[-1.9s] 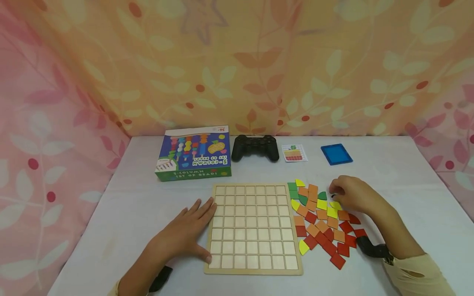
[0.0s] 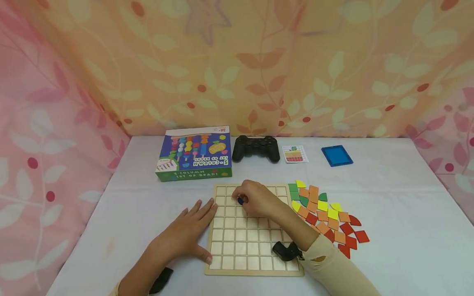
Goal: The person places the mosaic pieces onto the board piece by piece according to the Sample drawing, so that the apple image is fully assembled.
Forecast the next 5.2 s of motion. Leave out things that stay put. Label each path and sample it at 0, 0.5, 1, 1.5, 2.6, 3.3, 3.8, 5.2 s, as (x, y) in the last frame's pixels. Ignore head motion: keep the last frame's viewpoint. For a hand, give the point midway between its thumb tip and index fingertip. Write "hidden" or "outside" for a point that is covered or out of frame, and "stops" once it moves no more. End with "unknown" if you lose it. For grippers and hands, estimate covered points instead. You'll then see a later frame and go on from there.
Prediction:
green square tile: (293, 187) (293, 187) (293, 187) (293, 187) (292, 189) (267, 186) (260, 191) (261, 191)
right hand: (238, 202) (237, 204) (240, 202) (305, 179) (290, 190) (266, 185) (260, 189) (324, 195)

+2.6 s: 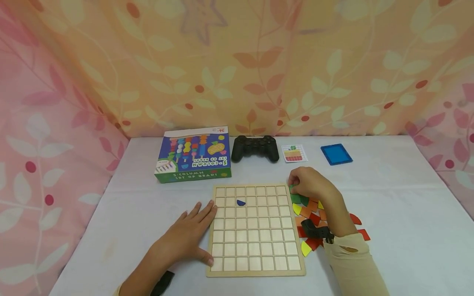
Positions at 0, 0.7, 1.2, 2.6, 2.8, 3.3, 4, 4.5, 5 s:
green square tile: (292, 188) (267, 186) (259, 191) stops
green quarter-circle tile: (323, 196) (323, 196) (323, 196) (321, 193) (319, 187) (283, 185) (251, 192) stops
right hand: (289, 190) (266, 185) (259, 189) (324, 194) (319, 188) (282, 183) (249, 190) (274, 192) (302, 203)

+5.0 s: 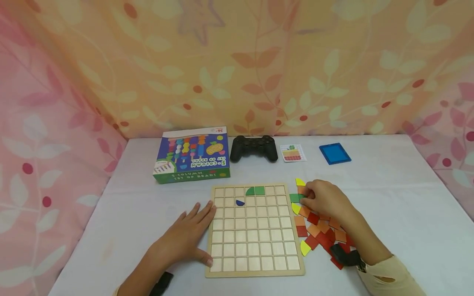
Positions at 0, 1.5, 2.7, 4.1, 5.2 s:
green quarter-circle tile: (302, 197) (262, 200) stops
green square tile: (294, 198) hidden (294, 198) (248, 196) (251, 201)
right hand: (301, 203) (260, 201) (293, 200) (248, 195) (262, 194)

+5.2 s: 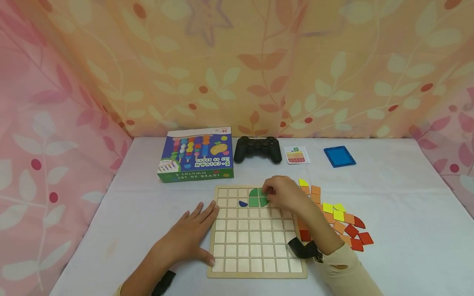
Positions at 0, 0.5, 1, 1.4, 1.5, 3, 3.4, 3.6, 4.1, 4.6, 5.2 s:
yellow quarter-circle tile: (303, 183) (302, 182) (302, 182) (288, 180) (285, 181) (220, 214) stops
yellow square tile: (327, 208) (327, 208) (327, 208) (327, 208) (327, 208) (327, 208) (327, 208) (327, 208) (327, 208) (329, 209) (314, 205)
right hand: (266, 195) (303, 183) (299, 184) (288, 180) (285, 181) (220, 213) (244, 207) (268, 206) (326, 211) (328, 212) (314, 206)

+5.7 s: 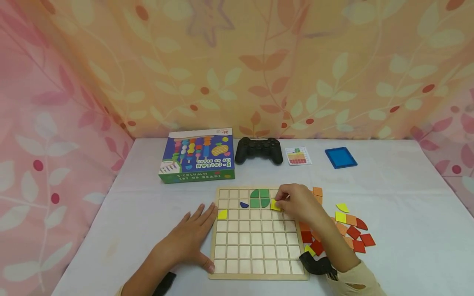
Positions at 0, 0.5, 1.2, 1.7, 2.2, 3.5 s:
yellow square tile: (276, 205) (240, 210) (230, 215) (233, 214) stops
yellow quarter-circle tile: (342, 207) (342, 207) (342, 207) (342, 207) hidden (270, 203)
right hand: (275, 205) (239, 209) (230, 215) (258, 212) unknown

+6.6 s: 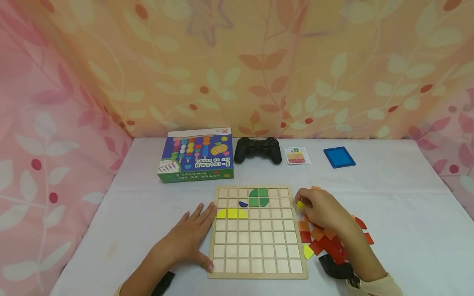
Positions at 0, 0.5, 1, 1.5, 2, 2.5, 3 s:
yellow quarter-circle tile: (301, 205) (266, 213) (253, 215) stops
right hand: (295, 210) (265, 213) (251, 215) (252, 219) (288, 212) (339, 218) (339, 212)

